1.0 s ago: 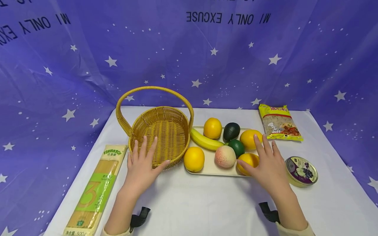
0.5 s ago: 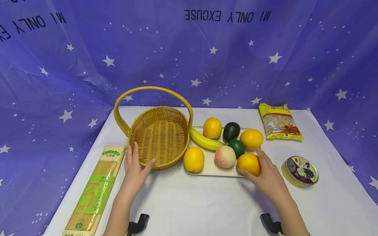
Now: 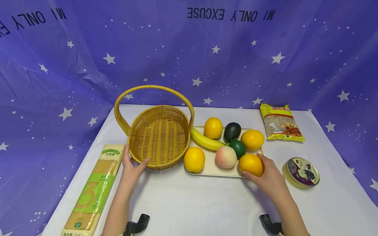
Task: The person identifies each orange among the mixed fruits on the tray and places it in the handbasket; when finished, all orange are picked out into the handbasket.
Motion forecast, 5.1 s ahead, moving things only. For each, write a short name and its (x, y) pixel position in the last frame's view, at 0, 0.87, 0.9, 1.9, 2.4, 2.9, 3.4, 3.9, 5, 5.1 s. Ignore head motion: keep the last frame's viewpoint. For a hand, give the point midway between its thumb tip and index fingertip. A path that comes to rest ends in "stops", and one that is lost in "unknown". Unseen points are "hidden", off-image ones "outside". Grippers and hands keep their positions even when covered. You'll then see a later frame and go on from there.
orange: (251, 165) (240, 154) (239, 154) (170, 144) (158, 153) (158, 155) (164, 155) stops
right hand: (251, 163) (240, 153) (238, 152) (167, 143) (156, 153) (154, 153) (163, 140) (194, 119) (260, 129) (259, 130)

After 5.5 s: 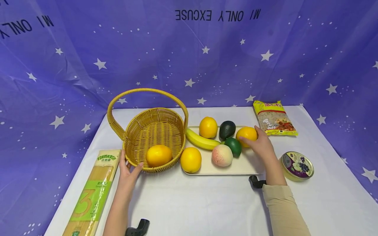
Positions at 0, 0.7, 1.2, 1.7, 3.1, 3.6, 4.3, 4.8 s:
orange: (247, 136) (251, 135) (242, 128) (217, 129) (136, 144) (134, 146) (135, 147) (138, 149)
right hand: (249, 131) (253, 131) (244, 124) (216, 126) (133, 143) (131, 145) (132, 146) (135, 147)

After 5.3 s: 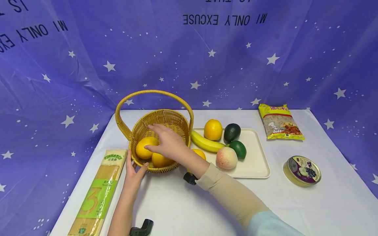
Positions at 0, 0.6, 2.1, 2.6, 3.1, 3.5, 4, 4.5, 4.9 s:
orange: (213, 130) (213, 130) (212, 128) (213, 128) (212, 124) (209, 123) (202, 126) (178, 131) (168, 130)
right hand: (145, 137) (178, 122) (211, 125) (211, 125) (211, 122) (209, 120) (201, 122) (176, 128) (164, 127)

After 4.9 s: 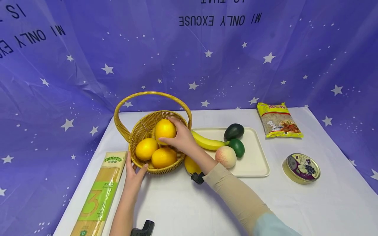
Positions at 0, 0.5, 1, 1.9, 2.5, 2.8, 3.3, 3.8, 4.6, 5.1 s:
orange: (192, 165) (192, 165) (192, 165) (192, 165) (192, 165) (192, 165) (194, 161) (194, 160) (197, 151) (183, 141)
right hand: (162, 127) (160, 131) (160, 132) (159, 129) (178, 129) (189, 139) (191, 156) (192, 158) (196, 149) (183, 139)

